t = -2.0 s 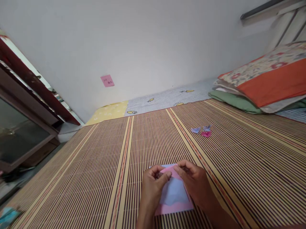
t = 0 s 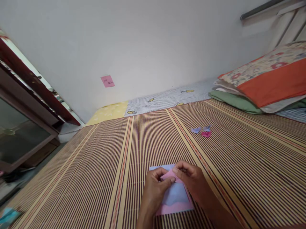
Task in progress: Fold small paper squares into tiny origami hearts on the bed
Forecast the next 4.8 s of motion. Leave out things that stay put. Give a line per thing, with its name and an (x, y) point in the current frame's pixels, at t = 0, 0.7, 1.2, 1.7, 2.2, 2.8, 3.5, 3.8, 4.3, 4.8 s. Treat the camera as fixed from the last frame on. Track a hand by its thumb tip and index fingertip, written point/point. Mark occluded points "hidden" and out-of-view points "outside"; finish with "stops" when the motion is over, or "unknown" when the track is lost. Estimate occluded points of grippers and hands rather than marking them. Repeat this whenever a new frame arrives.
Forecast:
small pink origami paper: (171, 176) (166, 169) (168, 168) (168, 170) (168, 170) (169, 178) (175, 174) (173, 173) (172, 175) (175, 174)
left hand: (176, 177)/(173, 181) (169, 172)/(166, 176) (170, 173)/(169, 177) (171, 174)/(169, 181) (169, 173)/(167, 182) (176, 179)/(174, 186) (170, 171)/(174, 180) (173, 174)/(172, 178) (177, 177)/(173, 182) (168, 171)/(169, 179)
right hand: (173, 168)/(175, 175) (174, 166)/(174, 176) (171, 173)/(176, 181) (172, 173)/(174, 183) (179, 167)/(185, 178) (171, 174)/(172, 177) (175, 166)/(178, 172) (175, 166)/(178, 172) (173, 169)/(175, 175) (175, 165)/(177, 173)

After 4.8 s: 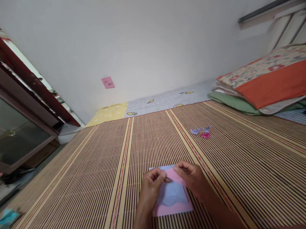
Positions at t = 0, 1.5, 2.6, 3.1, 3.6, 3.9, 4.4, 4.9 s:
small pink origami paper: (174, 175) (167, 158) (163, 153) (160, 154) (157, 162) (158, 162) (158, 164) (158, 159)
left hand: (167, 172)/(168, 180) (164, 157)/(163, 164) (158, 155)/(160, 159) (155, 153)/(157, 154) (155, 155)/(156, 155) (156, 156)/(155, 153) (156, 156)/(155, 155) (160, 159)/(157, 151)
right hand: (175, 166)/(176, 174) (166, 150)/(169, 156) (166, 145)/(166, 153) (164, 148)/(164, 156) (160, 162)/(155, 156) (159, 162)/(154, 156) (159, 161)/(159, 160) (162, 158)/(161, 158)

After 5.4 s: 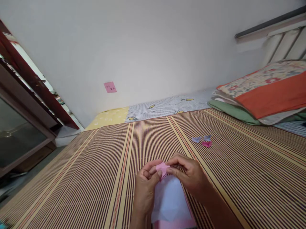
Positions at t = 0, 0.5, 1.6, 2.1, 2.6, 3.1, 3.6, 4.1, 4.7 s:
small pink origami paper: (163, 169) (163, 171) (168, 178) (161, 171) (164, 174) (168, 178) (170, 183) (160, 176) (155, 170)
left hand: (164, 170)/(161, 161) (164, 168)/(164, 165) (171, 177)/(170, 184) (162, 168)/(162, 172) (163, 168)/(164, 174) (166, 169)/(168, 179) (169, 173)/(170, 186) (158, 169)/(158, 176) (152, 164)/(151, 174)
right hand: (167, 167)/(167, 168) (168, 165)/(169, 171) (168, 168)/(168, 169) (167, 169)/(170, 178) (167, 168)/(170, 175) (167, 168)/(169, 174) (166, 171)/(169, 176) (161, 175)/(166, 182) (160, 175)/(162, 182)

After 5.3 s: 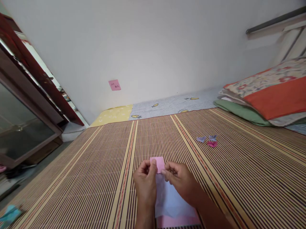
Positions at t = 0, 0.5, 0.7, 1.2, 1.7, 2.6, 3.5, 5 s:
small pink origami paper: (158, 165) (160, 167) (163, 168) (169, 179) (171, 172) (169, 169) (165, 167) (164, 168)
left hand: (156, 159)/(156, 166) (159, 161)/(159, 167) (162, 163)/(162, 168) (170, 169)/(168, 181) (168, 167)/(164, 162) (166, 173)/(167, 168) (166, 172)/(166, 165) (159, 161)/(160, 164)
right hand: (162, 171)/(167, 179) (162, 168)/(167, 177) (163, 168)/(169, 176) (167, 167)/(169, 172) (171, 159)/(175, 166) (175, 158)/(170, 155) (171, 173)/(169, 167) (173, 165)/(171, 170)

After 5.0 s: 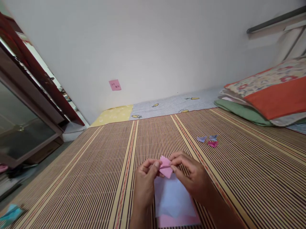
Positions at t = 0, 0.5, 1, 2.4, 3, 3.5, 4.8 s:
small pink origami paper: (165, 167) (164, 171) (166, 173) (171, 179) (162, 174) (162, 172) (165, 176)
left hand: (160, 161)/(161, 164) (162, 163)/(162, 164) (166, 164)/(165, 165) (172, 170)/(171, 173) (163, 165)/(162, 168) (164, 167)/(164, 168) (167, 172)/(168, 174)
right hand: (174, 165)/(171, 170) (170, 166)/(166, 169) (171, 164)/(166, 167) (169, 167)/(171, 170) (166, 172)/(165, 176) (169, 169)/(170, 174) (167, 169)/(171, 176)

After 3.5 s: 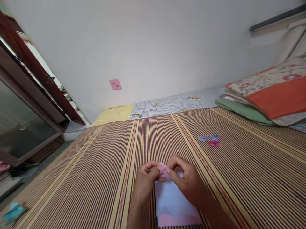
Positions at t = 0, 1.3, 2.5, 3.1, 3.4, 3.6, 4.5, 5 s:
small pink origami paper: (163, 171) (166, 175) (164, 172) (167, 173) (167, 167) (167, 168) (172, 175) (170, 170)
left hand: (164, 166)/(165, 167) (168, 172)/(169, 173) (161, 164)/(162, 169) (167, 165)/(167, 168) (169, 166)/(168, 168) (166, 164)/(168, 170) (170, 168)/(168, 177) (179, 172)/(176, 172)
right hand: (170, 169)/(171, 174) (168, 168)/(172, 175) (169, 167)/(172, 174) (168, 166)/(172, 175) (169, 163)/(174, 172) (170, 163)/(174, 172) (170, 164)/(174, 172) (173, 160)/(177, 170)

